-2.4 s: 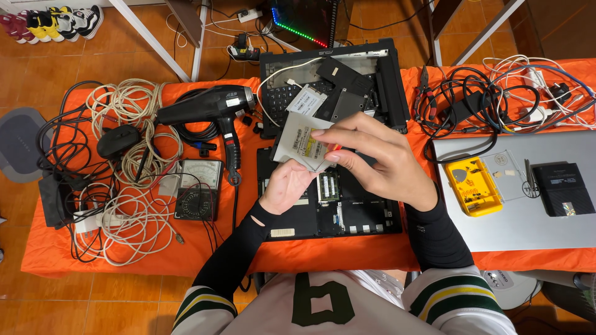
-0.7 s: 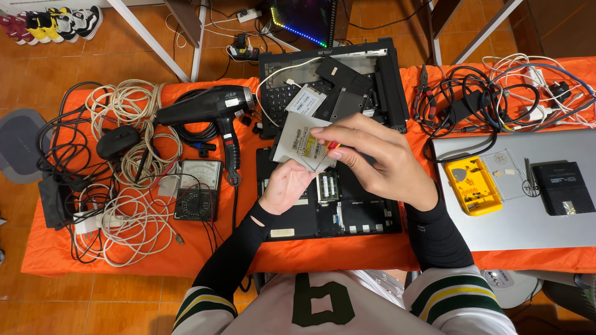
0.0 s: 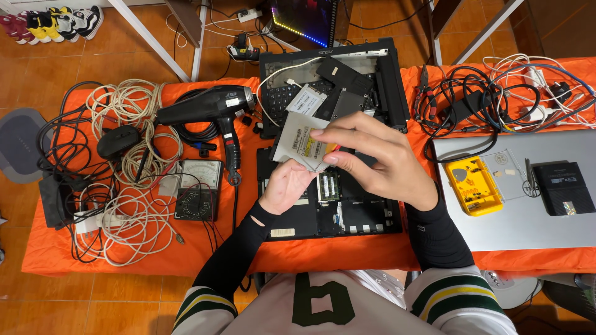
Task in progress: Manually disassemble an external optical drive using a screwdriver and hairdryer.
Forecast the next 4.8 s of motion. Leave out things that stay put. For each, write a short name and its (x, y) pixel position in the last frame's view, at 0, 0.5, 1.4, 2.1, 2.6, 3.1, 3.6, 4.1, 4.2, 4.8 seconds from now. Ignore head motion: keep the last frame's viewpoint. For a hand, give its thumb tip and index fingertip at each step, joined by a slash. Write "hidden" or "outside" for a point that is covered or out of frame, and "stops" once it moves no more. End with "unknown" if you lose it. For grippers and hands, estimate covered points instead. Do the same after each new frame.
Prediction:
right hand: (329, 156)/(319, 136) (332, 151)/(321, 134) (333, 151)/(319, 131) (332, 154)/(320, 125) (334, 152)/(320, 130) (333, 151)/(321, 130) (335, 149)/(322, 122) (333, 150)/(323, 125) (334, 150)/(323, 121) (332, 155)/(320, 126)

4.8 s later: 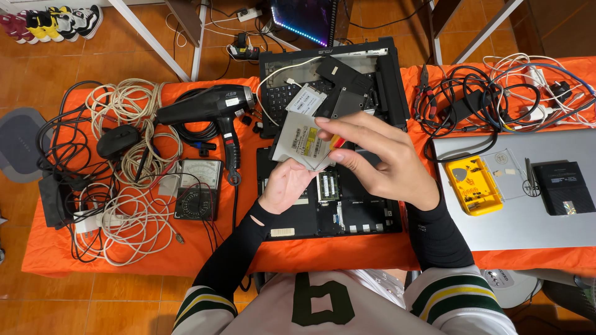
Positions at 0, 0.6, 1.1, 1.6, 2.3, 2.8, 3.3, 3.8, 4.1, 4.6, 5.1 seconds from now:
right hand: (332, 155)/(320, 125) (331, 156)/(321, 133) (330, 155)/(322, 130) (333, 153)/(324, 125) (332, 153)/(324, 127) (329, 156)/(324, 126) (330, 156)/(323, 131) (331, 153)/(324, 128) (336, 146)/(326, 119) (337, 144)/(326, 112) (335, 147)/(326, 119)

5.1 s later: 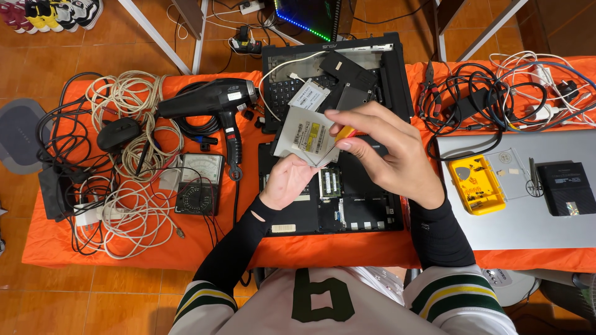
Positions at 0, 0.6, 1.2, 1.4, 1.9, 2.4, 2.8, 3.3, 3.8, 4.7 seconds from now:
red and yellow screwdriver: (342, 136) (347, 127) (350, 124) (346, 123) (346, 124) (345, 128) (346, 126) (343, 131) stops
right hand: (339, 144)/(331, 116) (342, 136)/(338, 102) (349, 127)/(351, 97) (345, 129)/(344, 99) (339, 138)/(336, 101) (339, 139)/(336, 107) (338, 140)/(334, 103) (337, 141)/(331, 112) (335, 143)/(330, 109) (338, 142)/(330, 113)

